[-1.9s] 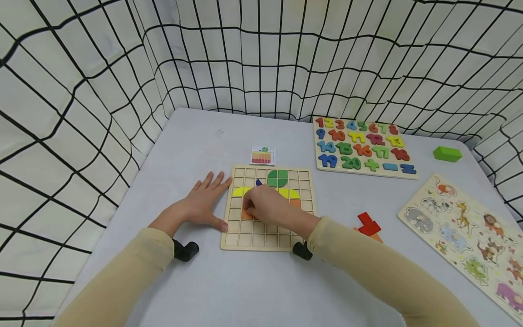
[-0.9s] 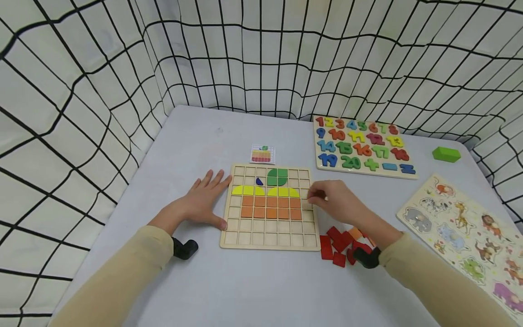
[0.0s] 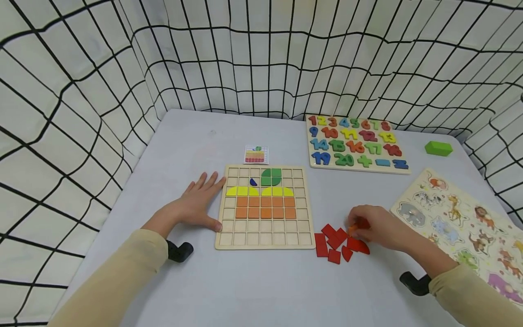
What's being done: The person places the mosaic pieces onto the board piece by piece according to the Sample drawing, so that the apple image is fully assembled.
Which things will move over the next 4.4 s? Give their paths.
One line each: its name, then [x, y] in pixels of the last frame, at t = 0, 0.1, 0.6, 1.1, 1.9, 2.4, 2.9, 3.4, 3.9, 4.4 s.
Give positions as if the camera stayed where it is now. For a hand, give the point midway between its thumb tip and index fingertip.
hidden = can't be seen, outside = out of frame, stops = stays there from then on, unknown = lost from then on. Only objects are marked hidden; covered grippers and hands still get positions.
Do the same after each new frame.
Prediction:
orange square tile: [354, 230] [352, 229] [285, 206] [235, 199] [230, 202] stops
orange square tile: [366, 235] [366, 235] [366, 235] [366, 235] [366, 235] [366, 235] [366, 235] [368, 234] [371, 241] [290, 209]
right hand: [338, 230] [337, 227] [276, 203] [226, 196] [221, 200] [235, 198] [311, 208] [352, 238] [357, 239] [281, 207]

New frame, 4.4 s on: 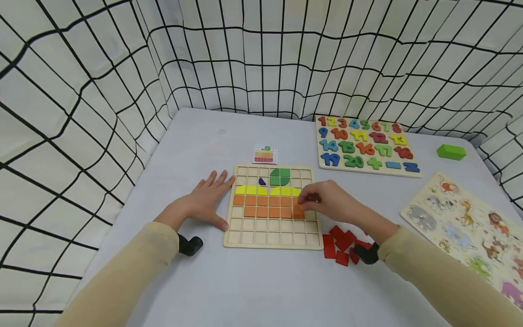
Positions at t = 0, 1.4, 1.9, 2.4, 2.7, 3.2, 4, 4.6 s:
orange square tile: [299, 209] [238, 212] stops
red square tile: [337, 233] [337, 233] [337, 233] [337, 233] [338, 232] [328, 224] [237, 222] [236, 224]
right hand: [289, 206] [235, 206] [304, 206] [323, 235] [325, 234] [315, 225] [228, 219] [227, 221]

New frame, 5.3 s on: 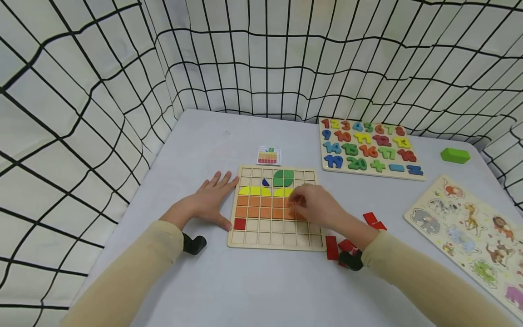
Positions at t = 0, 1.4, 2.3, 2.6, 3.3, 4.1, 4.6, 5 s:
red square tile: [369, 218] [332, 214] [253, 225] stops
red square tile: [331, 242] [331, 242] [331, 242] [331, 242] [331, 242] [332, 242] [318, 231] [270, 225]
right hand: [280, 206] [321, 213] [243, 221] [242, 222] [278, 217] [320, 241] [307, 229] [262, 222]

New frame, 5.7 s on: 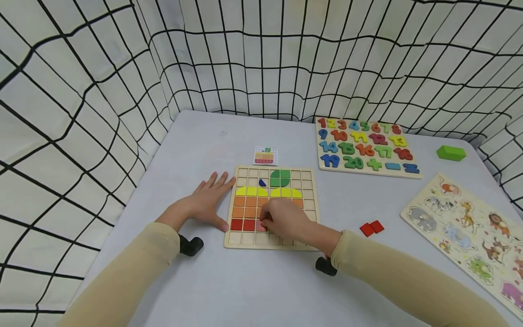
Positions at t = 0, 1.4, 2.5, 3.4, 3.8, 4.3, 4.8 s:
red square tile: hidden [331, 256] [274, 226] stops
right hand: [252, 223] [319, 256] [264, 223] [272, 221] [316, 230] [330, 245] [326, 240]

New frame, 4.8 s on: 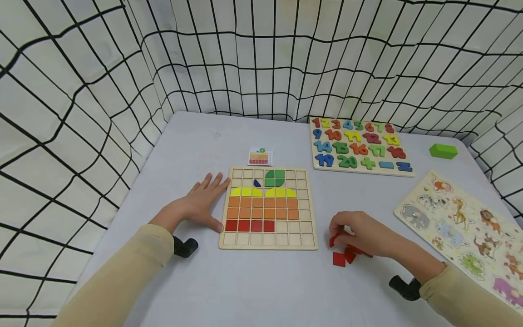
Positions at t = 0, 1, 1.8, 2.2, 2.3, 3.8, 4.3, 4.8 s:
red square tile: [333, 241] [281, 226] stops
red square tile: hidden hidden hidden [345, 237] [345, 237] [295, 227] stops
right hand: [320, 240] [270, 223] [291, 220] [330, 235] [331, 237] [284, 224] [283, 225] [321, 241]

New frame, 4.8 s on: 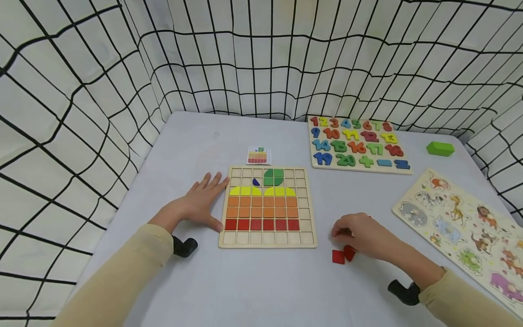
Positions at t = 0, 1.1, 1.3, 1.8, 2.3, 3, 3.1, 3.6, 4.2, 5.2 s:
red quarter-circle tile: [349, 253] [315, 235] [290, 232] [245, 235] [231, 238] stops
red square tile: [338, 257] [338, 257] [338, 257] [338, 257] [338, 257] [338, 257] [338, 257] [338, 257] [338, 257] [307, 242]
right hand: [321, 239] [303, 236] [277, 234] [234, 238] [220, 241] [219, 240] [220, 240] [224, 235] [316, 233] [296, 241]

